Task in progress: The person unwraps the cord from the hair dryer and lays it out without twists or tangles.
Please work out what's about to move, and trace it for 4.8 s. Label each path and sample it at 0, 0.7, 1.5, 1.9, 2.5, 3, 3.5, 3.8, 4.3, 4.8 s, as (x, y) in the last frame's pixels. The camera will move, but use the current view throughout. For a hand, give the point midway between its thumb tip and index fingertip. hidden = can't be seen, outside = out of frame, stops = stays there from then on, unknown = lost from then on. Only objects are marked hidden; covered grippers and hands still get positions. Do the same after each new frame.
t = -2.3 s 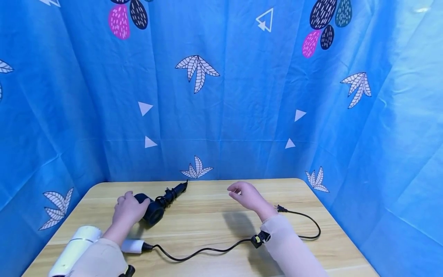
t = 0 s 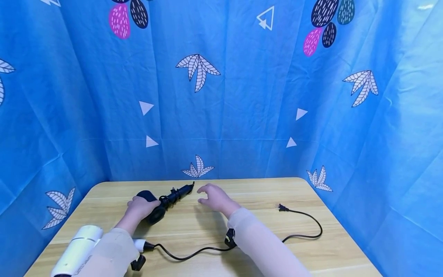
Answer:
black hair dryer with cord: (159, 204) (163, 204) (165, 206) (165, 206) (165, 208) (166, 208) (166, 209) (167, 208) (171, 208) (174, 208)
left hand: (143, 201) (146, 201) (149, 201) (149, 202) (150, 202) (152, 202) (151, 202) (155, 204) (159, 206) (162, 205)
right hand: (194, 198) (188, 199) (188, 200) (188, 201) (189, 203) (188, 206) (188, 208) (190, 208) (193, 208) (196, 209)

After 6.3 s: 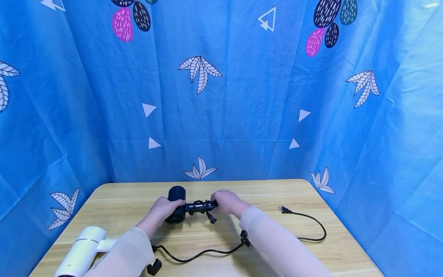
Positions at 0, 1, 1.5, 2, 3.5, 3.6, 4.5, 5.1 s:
black hair dryer with cord: (186, 207) (193, 206) stops
left hand: (173, 203) (181, 202) stops
right hand: (210, 211) (218, 212) (219, 210) (220, 208) (216, 208) (215, 209) stops

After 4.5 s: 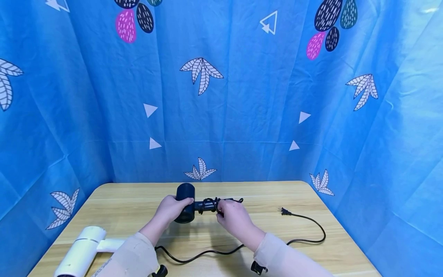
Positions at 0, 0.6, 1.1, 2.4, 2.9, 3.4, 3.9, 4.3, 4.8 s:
right hand: (216, 216) (215, 212) (214, 208) (214, 199) (217, 203) (217, 208) (213, 213) (208, 218) (203, 226)

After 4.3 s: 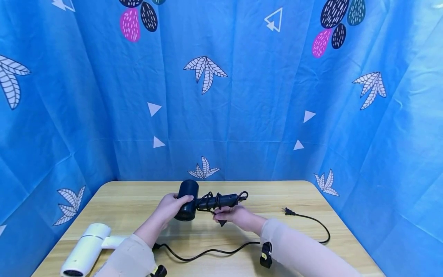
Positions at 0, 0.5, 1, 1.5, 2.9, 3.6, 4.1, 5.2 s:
right hand: (212, 217) (206, 224) (203, 228) (200, 230) (209, 193) (216, 186) (219, 190) (220, 207)

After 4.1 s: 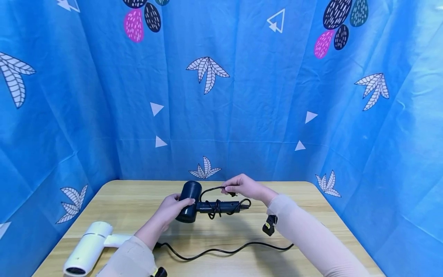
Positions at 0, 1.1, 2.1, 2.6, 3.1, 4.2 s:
black hair dryer with cord: (198, 205) (197, 205) (194, 203) (191, 203) stops
left hand: (185, 198) (185, 198) (181, 197) (179, 196) stops
right hand: (220, 190) (221, 207) (218, 222) (217, 230) (217, 234) (216, 213)

